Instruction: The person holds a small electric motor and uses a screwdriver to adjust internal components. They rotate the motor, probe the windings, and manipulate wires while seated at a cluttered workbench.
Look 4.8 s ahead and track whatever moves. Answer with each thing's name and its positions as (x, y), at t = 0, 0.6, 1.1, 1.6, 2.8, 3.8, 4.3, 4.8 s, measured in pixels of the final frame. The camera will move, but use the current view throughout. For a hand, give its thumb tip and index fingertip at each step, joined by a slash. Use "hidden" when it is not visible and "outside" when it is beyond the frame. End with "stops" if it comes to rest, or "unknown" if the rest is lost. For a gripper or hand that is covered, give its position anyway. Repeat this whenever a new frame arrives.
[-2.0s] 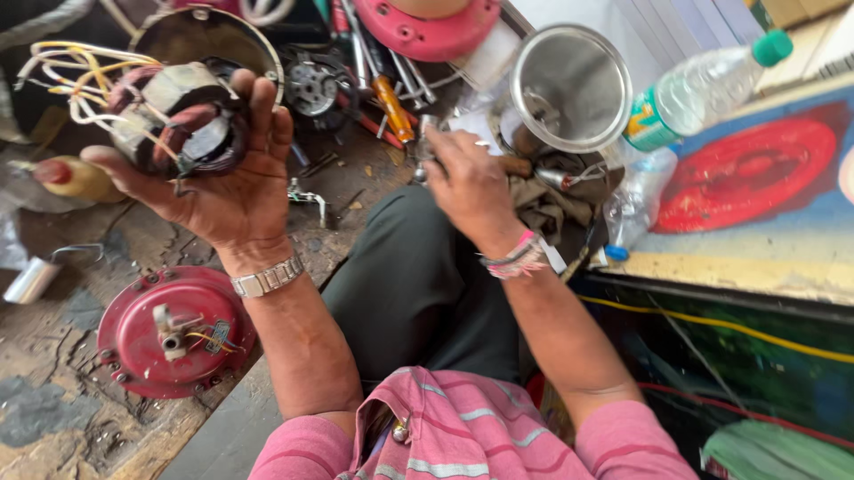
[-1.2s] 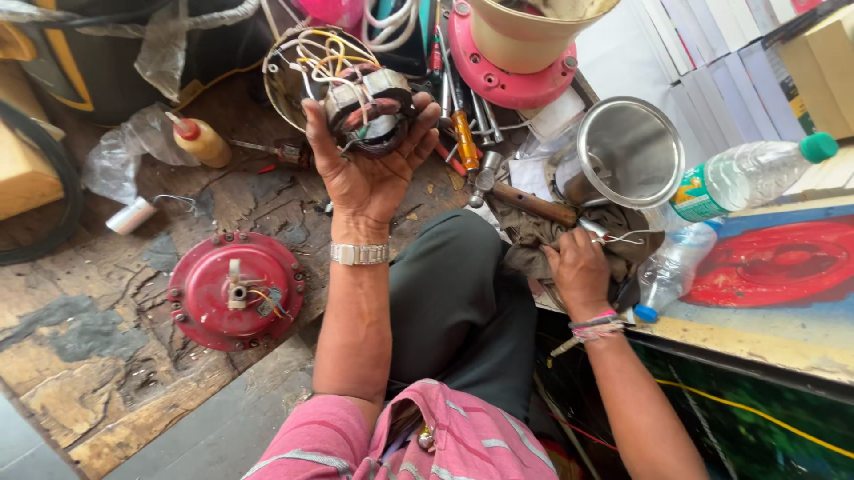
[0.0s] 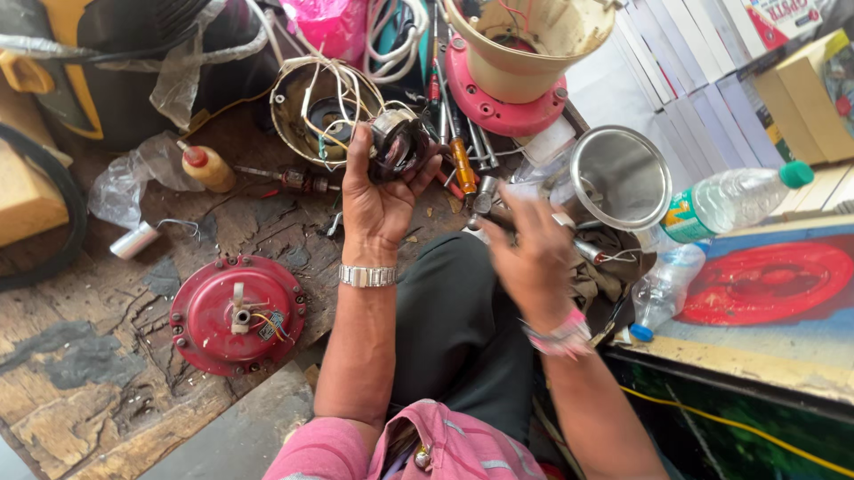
motor stator with copper windings and loose wires: (396, 144) (395, 141) (407, 144) (411, 154) (338, 136) (90, 238) (176, 194) (240, 159)
motor rotor with steel shaft: (295, 180) (295, 180) (295, 180) (295, 180) (295, 180) (295, 180) (323, 196) (349, 211)
left hand: (359, 134)/(393, 125) (357, 129)/(399, 125) (374, 131)/(400, 126) (380, 140)/(401, 129) (288, 141)/(330, 110) (46, 333)/(69, 220) (113, 251)/(162, 165) (169, 196)/(241, 127)
right hand: (477, 227)/(502, 191) (546, 278)/(554, 271) (440, 180)/(413, 136) (411, 237)/(401, 173) (535, 291)/(553, 265) (422, 229)/(423, 210) (258, 200)/(254, 156) (348, 201)/(355, 197)

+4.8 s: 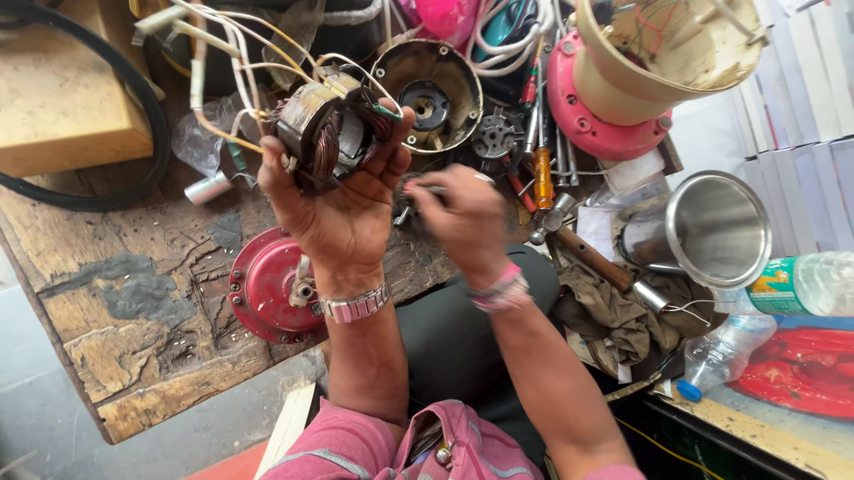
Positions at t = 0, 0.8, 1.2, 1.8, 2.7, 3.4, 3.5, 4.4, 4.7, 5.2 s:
motor stator with copper windings and loose wires: (331, 131) (491, 144) (492, 149) stops
motor rotor with steel shaft: (419, 203) (545, 224) (541, 196) (536, 187) (518, 170) (516, 174) stops
left hand: (258, 156)/(337, 97) (429, 136)/(523, 124) (435, 139)/(523, 128) (442, 145)/(517, 125) (460, 141)/(495, 136) (468, 144)/(497, 138) (469, 142)/(498, 138) (462, 141)/(493, 137) (462, 139)/(500, 138) (462, 134)/(505, 139)
right hand: (416, 190)/(423, 187) (536, 258)/(560, 247) (518, 228)/(542, 213) (520, 220)/(542, 206) (538, 164)/(541, 150) (527, 149)/(531, 148) (528, 148)/(531, 148) (520, 144)/(522, 147) (519, 145)/(520, 146) (517, 151)/(521, 152)

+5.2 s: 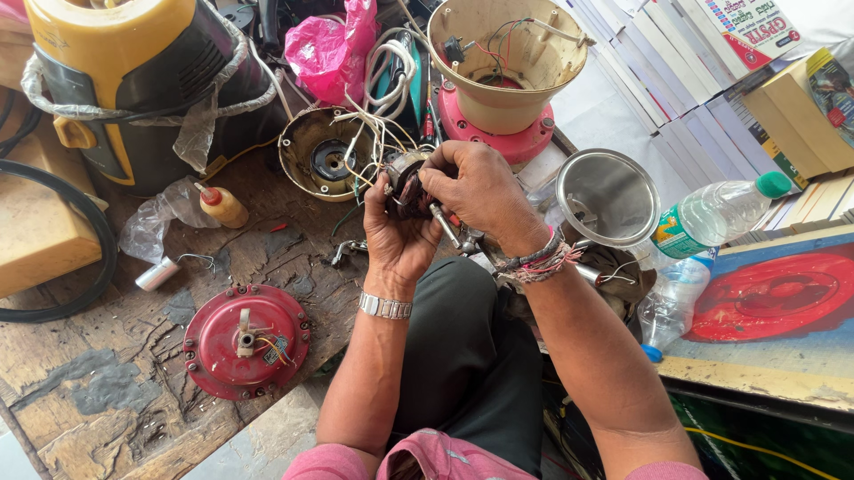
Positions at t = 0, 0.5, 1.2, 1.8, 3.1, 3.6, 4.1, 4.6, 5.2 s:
right hand: (423, 175)/(430, 176) (425, 172)/(427, 166) (428, 178)/(414, 164) (432, 179)/(410, 163) (436, 179)/(407, 169) (426, 171)/(416, 156) (420, 181)/(425, 168) (418, 177)/(427, 167) (423, 175)/(407, 158)

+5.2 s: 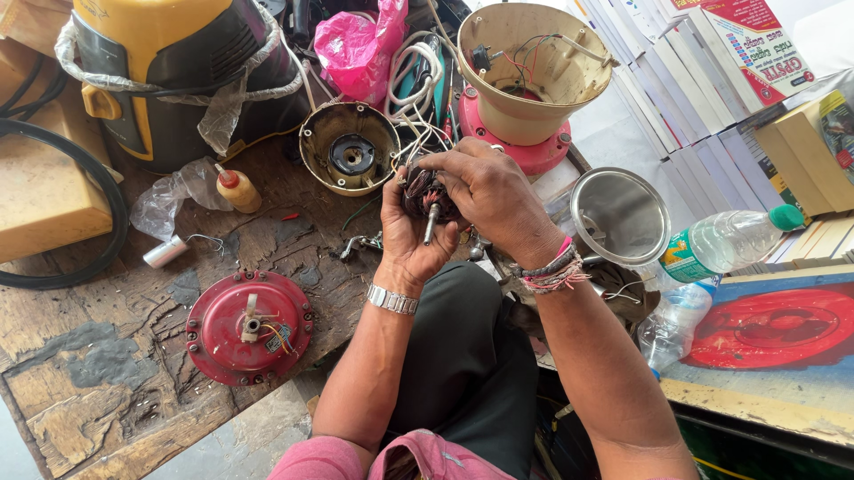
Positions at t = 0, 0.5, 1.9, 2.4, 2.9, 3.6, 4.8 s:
motor stator with copper windings and loose wires: (424, 187) (424, 187) (425, 193) (419, 194) (422, 197) (438, 205) (446, 219)
motor rotor with steel shaft: (435, 200) (434, 200) (433, 211) (429, 213) (431, 216) (444, 223) (450, 218)
left hand: (395, 167)/(446, 170) (394, 168)/(441, 168) (381, 188)/(443, 168) (378, 198)/(442, 171) (387, 205)/(441, 169) (405, 220)/(454, 175) (458, 248)/(436, 162)
right hand: (440, 178)/(425, 160) (442, 180)/(427, 167) (449, 245)/(438, 240) (450, 246)/(438, 240) (448, 250)/(442, 235) (448, 243)/(445, 232) (421, 224)/(447, 188)

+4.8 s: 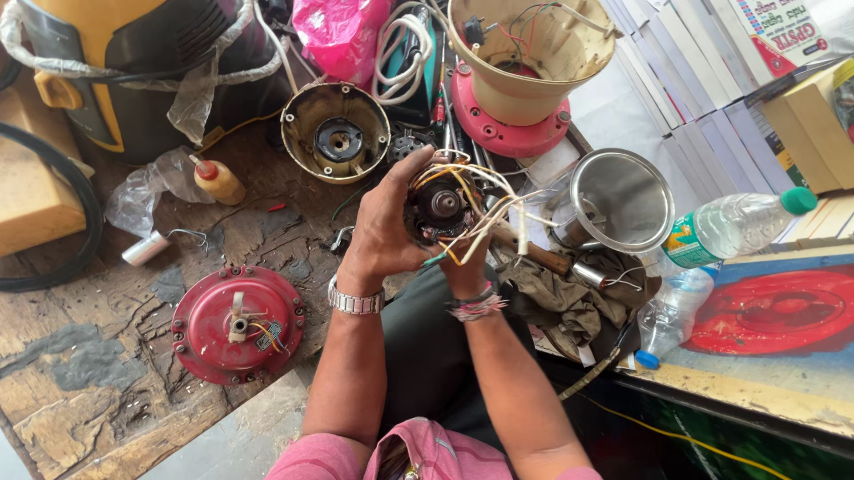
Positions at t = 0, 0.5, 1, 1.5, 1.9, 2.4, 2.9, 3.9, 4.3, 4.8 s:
motor stator with copper windings and loose wires: (440, 207) (429, 188) (419, 189) (418, 190) (419, 189) (422, 188) (424, 189) (434, 191) (429, 190) (455, 221)
motor rotor with steel shaft: (444, 204) (428, 185) (412, 180) (414, 185) (414, 184) (415, 185) (417, 188) (428, 188) (427, 188) (463, 218)
left hand: (453, 236)/(428, 147) (451, 225)/(391, 123) (436, 224)/(375, 120) (433, 232)/(381, 122) (436, 231)/(382, 120) (436, 232)/(384, 122) (438, 234)/(385, 122) (448, 233)/(391, 122) (446, 230)/(386, 119) (463, 253)/(437, 138)
right hand: (415, 211)/(441, 173) (427, 201)/(426, 194) (421, 214)/(415, 204) (418, 219)/(409, 210) (417, 214)/(418, 206) (419, 216)/(423, 208) (420, 217)/(423, 206) (427, 214)/(431, 199) (428, 217)/(418, 209) (434, 207)/(446, 184)

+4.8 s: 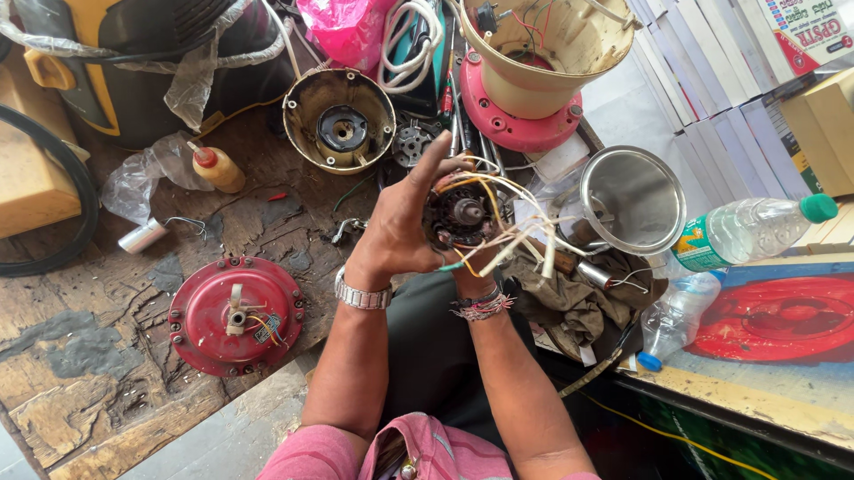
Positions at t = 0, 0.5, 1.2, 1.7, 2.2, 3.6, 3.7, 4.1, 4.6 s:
motor stator with copper windings and loose wires: (460, 216) (461, 218) (431, 185) (431, 184) (411, 178) (426, 173) (427, 175) (444, 180) (427, 179)
motor rotor with steel shaft: (467, 212) (468, 214) (423, 183) (424, 179) (405, 176) (422, 171) (422, 170) hidden hidden
left hand: (467, 249)/(444, 131) (465, 251)/(442, 134) (458, 228)/(382, 114) (457, 224)/(379, 115) (441, 222)/(354, 106) (459, 197)/(373, 113) (463, 197)/(375, 111) (461, 202)/(399, 107) (447, 196)/(378, 107)
right hand: (438, 200)/(452, 177) (487, 198)/(462, 165) (432, 212)/(428, 205) (432, 209)/(428, 203) (440, 205)/(431, 192) (458, 209)/(463, 201) (483, 209)/(493, 208) (442, 179)/(462, 168) (426, 168)/(443, 159)

